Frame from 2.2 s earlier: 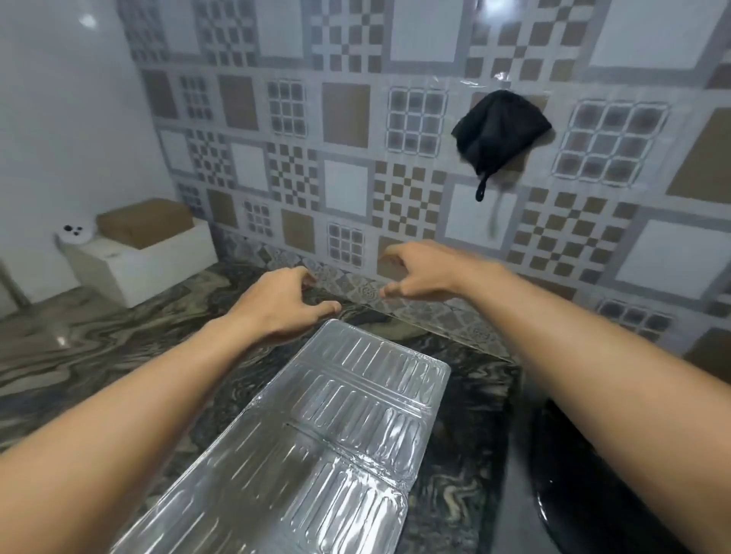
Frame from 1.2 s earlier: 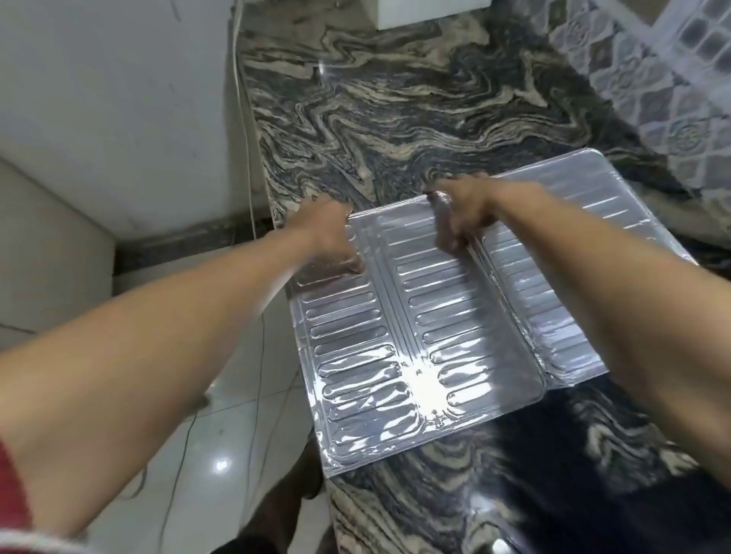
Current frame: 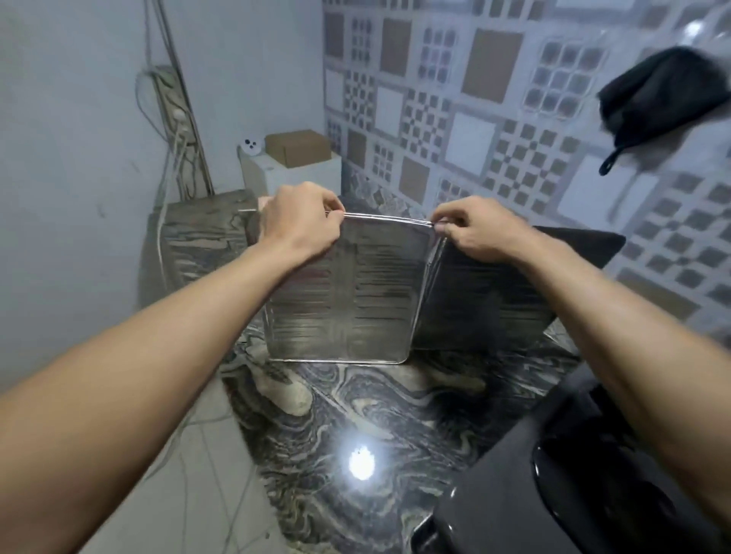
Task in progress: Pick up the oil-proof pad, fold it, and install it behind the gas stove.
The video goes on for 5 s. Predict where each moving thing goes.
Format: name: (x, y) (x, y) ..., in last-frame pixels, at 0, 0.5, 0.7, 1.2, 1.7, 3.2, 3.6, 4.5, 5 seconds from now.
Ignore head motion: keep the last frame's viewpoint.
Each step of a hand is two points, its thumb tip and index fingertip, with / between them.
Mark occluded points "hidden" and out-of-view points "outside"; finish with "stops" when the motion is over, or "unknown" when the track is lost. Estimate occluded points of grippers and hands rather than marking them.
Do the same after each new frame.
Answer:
silver foil oil-proof pad: (417, 291) (441, 280) (445, 282) (448, 280) (445, 274) (715, 333) outside outside outside
left hand: (342, 207)/(342, 208) (359, 202)/(318, 167) (389, 201)/(296, 204) (405, 203)/(302, 199) (377, 205)/(330, 191) (531, 253)/(598, 233) (590, 275)/(663, 258) (643, 319)/(668, 323) (635, 304)/(636, 287)
right hand: (438, 226)/(427, 228) (469, 220)/(432, 213) (482, 226)/(429, 213) (468, 229)/(428, 213) (455, 231)/(425, 198) outside outside outside (634, 294)/(670, 236)

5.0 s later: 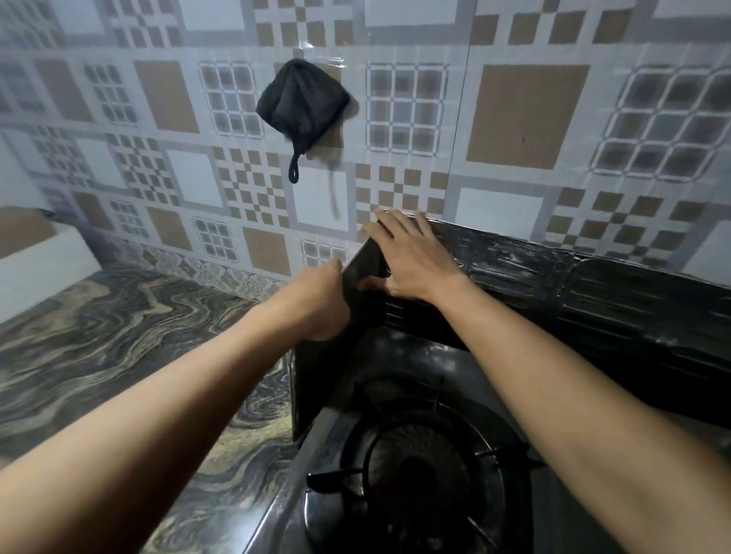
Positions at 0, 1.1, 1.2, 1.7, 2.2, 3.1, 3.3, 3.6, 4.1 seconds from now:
silver foil oil-proof pad: (480, 291) (477, 286) (487, 286) (484, 288) (482, 290) (476, 294) (486, 294) (497, 296) (487, 293)
left hand: (339, 300)/(342, 281) (355, 298)/(355, 255) (361, 292)/(364, 240) (348, 275)/(364, 221) (341, 266)/(368, 222) (446, 295)/(455, 235) (459, 308)/(480, 246) (507, 299)/(480, 238) (545, 276)/(486, 231)
right hand: (360, 282)/(365, 221) (386, 289)/(384, 229) (404, 288)/(392, 236) (421, 261)/(389, 238) (406, 264)/(385, 230) (527, 281)/(504, 248) (553, 284)/(521, 257) (585, 302)/(558, 263) (606, 322)/(592, 264)

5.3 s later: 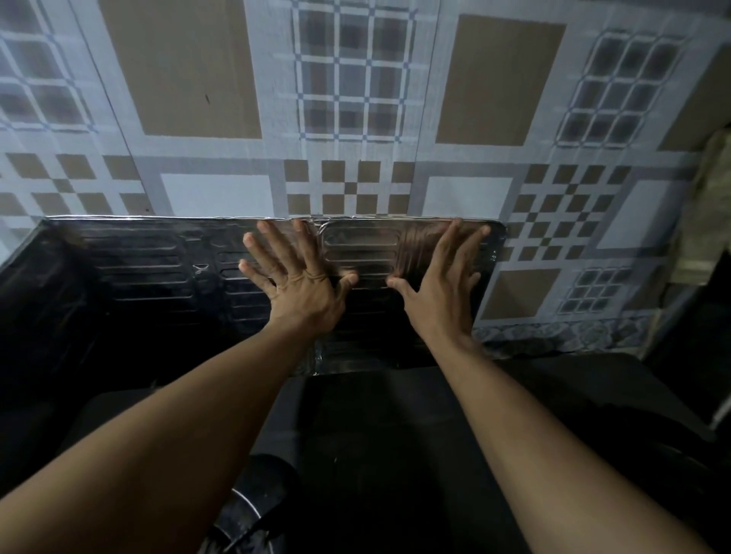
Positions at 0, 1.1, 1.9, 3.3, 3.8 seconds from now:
silver foil oil-proof pad: (263, 303) (247, 300) (210, 308) (238, 312) (234, 310)
left hand: (362, 270)/(291, 217) (258, 304)/(234, 221) outside outside outside
right hand: (385, 276)/(461, 220) (337, 291)/(310, 251) (169, 282)/(105, 251) (323, 291)/(268, 250) (205, 296)/(158, 255)

